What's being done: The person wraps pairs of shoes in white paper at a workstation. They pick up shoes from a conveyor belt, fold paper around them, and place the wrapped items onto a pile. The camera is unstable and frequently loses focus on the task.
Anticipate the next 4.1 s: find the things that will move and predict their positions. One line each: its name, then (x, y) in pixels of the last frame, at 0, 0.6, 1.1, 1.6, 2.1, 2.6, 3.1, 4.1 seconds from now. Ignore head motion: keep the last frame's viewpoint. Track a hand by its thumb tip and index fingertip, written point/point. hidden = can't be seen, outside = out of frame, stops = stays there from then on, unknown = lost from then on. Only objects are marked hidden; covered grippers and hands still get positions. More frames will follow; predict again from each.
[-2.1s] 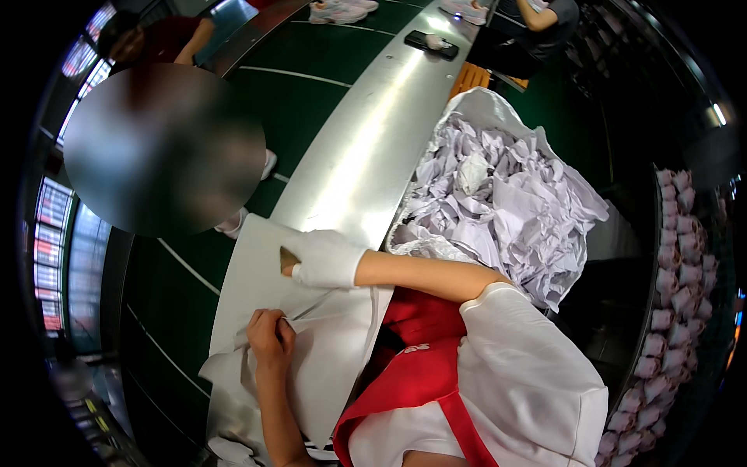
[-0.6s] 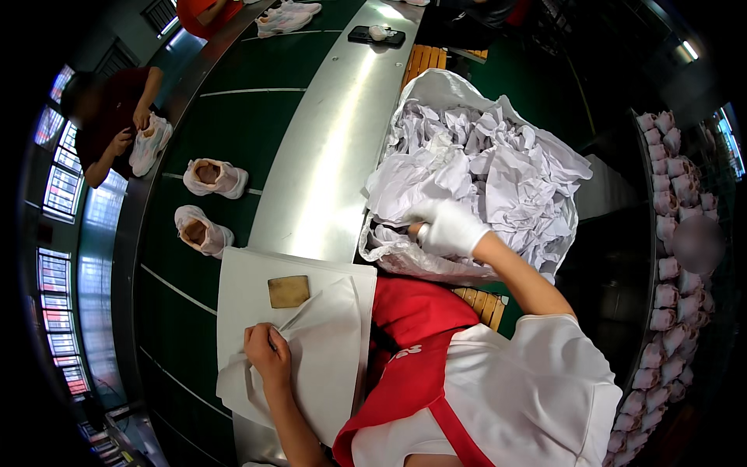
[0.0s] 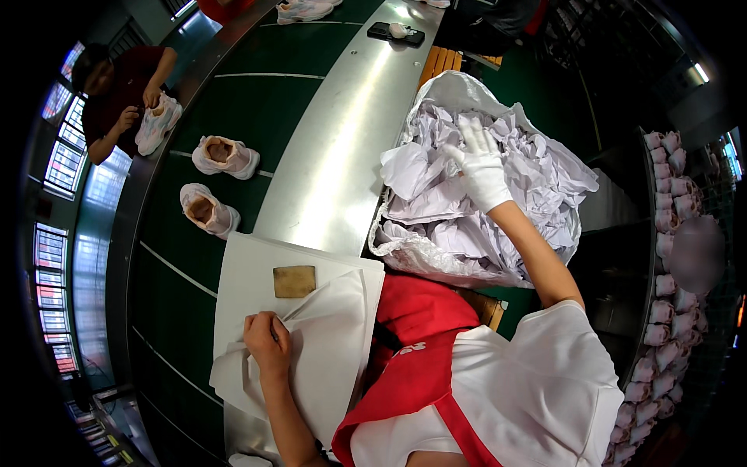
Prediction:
white wrapping paper sheet: (313, 344) (345, 365) (335, 373) (341, 364) (346, 374) (305, 383) (237, 385) (250, 321)
pale lilac paper scrap: (411, 173) (345, 147) (267, 322) (285, 311) (288, 311) (206, 345) (212, 344) hidden
pale lilac paper scrap: hidden hidden hidden (421, 180) (437, 165) hidden hidden hidden
left hand: (273, 320)/(276, 320) (321, 357)/(320, 360) (291, 362)/(284, 362) (313, 338)/(306, 349) (326, 349)/(314, 360) (243, 377)/(243, 383) (204, 374)/(164, 365) (262, 349)/(222, 324)
right hand: (462, 165)/(451, 149) (386, 188)/(371, 167) (414, 246)/(410, 224) (463, 182)/(464, 181) (462, 121)/(465, 114) (253, 358)/(234, 346) (271, 399)/(183, 339) (274, 338)/(244, 326)

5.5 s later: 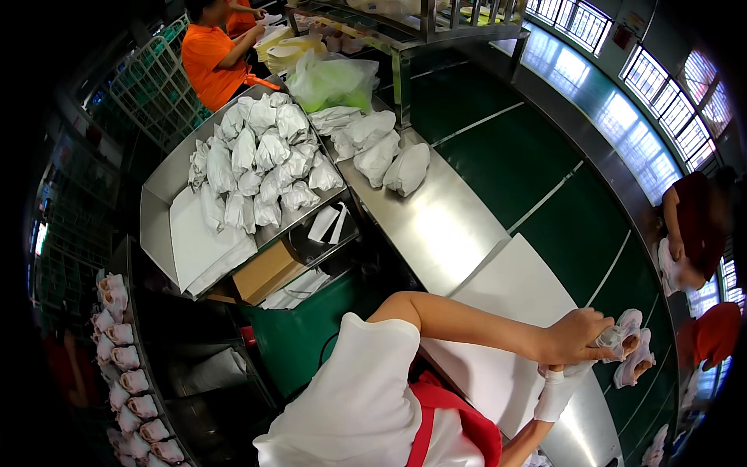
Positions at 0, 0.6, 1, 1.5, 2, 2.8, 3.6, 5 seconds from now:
small tan block: (555, 390) (555, 390) (555, 390) (555, 390) (555, 390) (555, 386) (572, 378) (560, 384)
white wrapping paper sheet: (605, 344) (586, 336) (573, 368) (578, 409) (581, 415) (454, 203) (460, 202) (460, 202)
white wrapping paper sheet: hidden hidden hidden (505, 335) (505, 335) (505, 335) (505, 335) (496, 421)
left hand: (608, 355)/(603, 328) (606, 326)/(603, 331) (614, 332)/(595, 347) (531, 367)/(538, 368) (535, 384)/(552, 377) (454, 215)/(451, 182) (541, 357)/(553, 359) (534, 440)/(539, 445)
right hand: (559, 352)/(598, 345) (544, 362)/(577, 346) (556, 383)/(588, 373) (562, 422)/(584, 425) (565, 423)/(580, 428) (547, 390)/(573, 381) (563, 381)/(570, 377) (535, 457)/(546, 454)

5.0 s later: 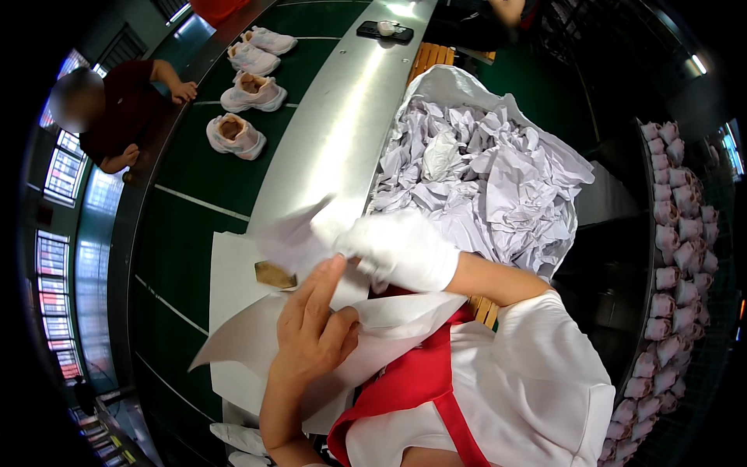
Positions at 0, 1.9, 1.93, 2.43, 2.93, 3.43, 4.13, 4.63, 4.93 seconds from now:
white wrapping paper sheet: (356, 333) (201, 383) (199, 385) (260, 401) (224, 320) (253, 365) (229, 365) (207, 365) (217, 354)
pale lilac paper scrap: (303, 237) (135, 350) (133, 354) (174, 357) (215, 357) (254, 354) hidden hidden hidden
left hand: (339, 310)/(338, 310) (161, 385)/(158, 383) (160, 386)/(155, 385) (170, 386)/(152, 341) (274, 339)/(221, 324) (195, 367)/(218, 315) (205, 397)/(208, 337) (201, 352)/(201, 347) (182, 365)/(186, 332)
right hand: (367, 255)/(354, 245) (248, 229)/(227, 173) (239, 244)/(213, 161) (243, 403)/(199, 347) (218, 345)/(197, 308) (310, 402)/(297, 406) (255, 369)/(225, 336) (244, 367)/(198, 340) (258, 360)/(222, 329)

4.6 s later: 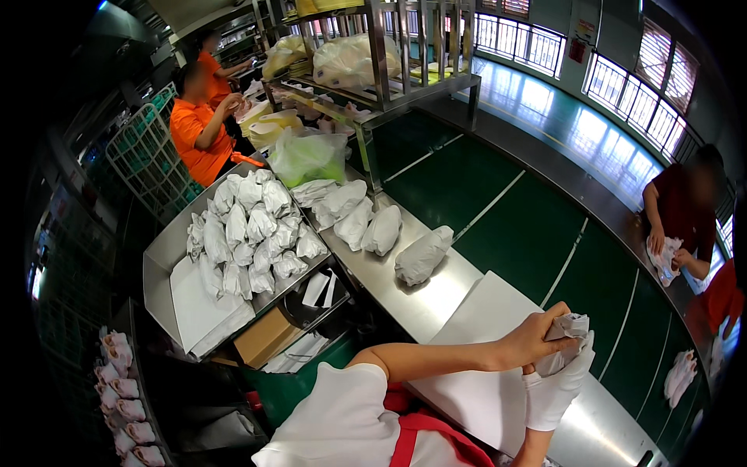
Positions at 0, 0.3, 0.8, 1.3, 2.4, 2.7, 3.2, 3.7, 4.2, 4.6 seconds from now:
white wrapping paper sheet: (565, 339) (559, 343) (548, 333) (483, 260) (446, 269) stops
white wrapping paper sheet: hidden hidden hidden (496, 364) (496, 364) (496, 364) (476, 381) (467, 371) stops
left hand: (577, 343)/(569, 329) (576, 314)/(581, 318) (562, 293)/(569, 301) (471, 291)/(471, 255) (537, 372)/(545, 366) (537, 376)/(551, 373) (537, 368)/(534, 372) stops
right hand: (535, 358)/(578, 337) (520, 356)/(555, 337) (522, 356)/(548, 333) (529, 374)/(557, 351) (554, 394)/(562, 385) (555, 390)/(560, 382) (554, 386)/(564, 375) outside outside outside

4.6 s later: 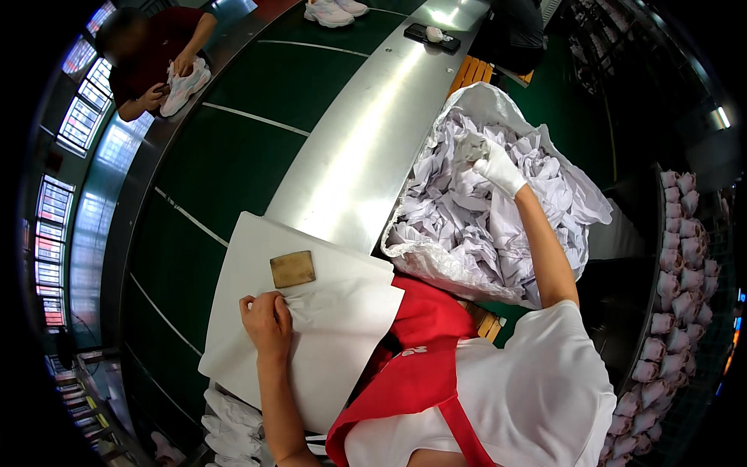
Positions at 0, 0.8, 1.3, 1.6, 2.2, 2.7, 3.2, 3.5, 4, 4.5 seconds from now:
white wrapping paper sheet: (313, 344) (315, 343) (318, 339) (296, 351) (296, 351) (296, 351) (296, 351) (306, 362) (317, 349) (317, 351)
crumpled white paper wad: (472, 153) (286, 244) (293, 217) (168, 349) outside hidden hidden hidden hidden hidden
left hand: (278, 300)/(278, 297) (264, 276)/(268, 272) (320, 278)/(269, 256) (215, 374)/(173, 361) outside outside (217, 387)/(197, 378) (293, 308)/(279, 290) (293, 303)/(288, 311) (289, 304)/(288, 313)
right hand: (470, 164)/(462, 139) (299, 262)/(287, 214) (309, 245)/(306, 221) (319, 313)/(274, 291) (307, 345)/(272, 285) (319, 310)/(280, 278) (313, 319)/(278, 278) (316, 311)/(285, 283) (470, 187)/(478, 168) (516, 160)/(516, 153)

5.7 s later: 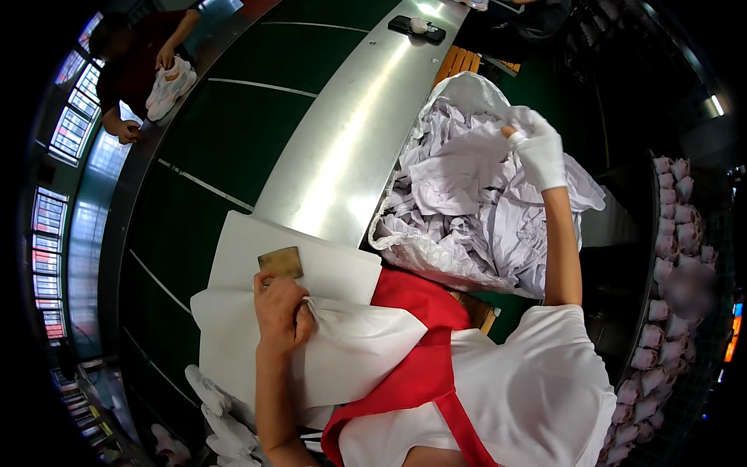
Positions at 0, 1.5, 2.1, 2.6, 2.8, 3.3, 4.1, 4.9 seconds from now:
white wrapping paper sheet: (321, 344) (319, 346) (321, 341) (259, 393) (292, 389) (245, 285) (299, 297) (248, 298)
pale lilac paper scrap: (458, 173) (274, 278) (186, 336) (179, 400) hidden hidden hidden hidden
left hand: (300, 306)/(303, 300) (263, 341)/(255, 315) (239, 345)/(225, 345) (200, 359)/(158, 349) (193, 374)/(131, 327) (289, 316)/(232, 277) (251, 293)/(248, 270) (219, 314)/(213, 310)
right hand: (506, 127)/(513, 113) (495, 109)/(488, 108) (261, 287)/(256, 280) (251, 404)/(157, 310) (230, 387)/(193, 300) (216, 351)/(191, 228) (310, 375)/(269, 362) (270, 350)/(232, 312)

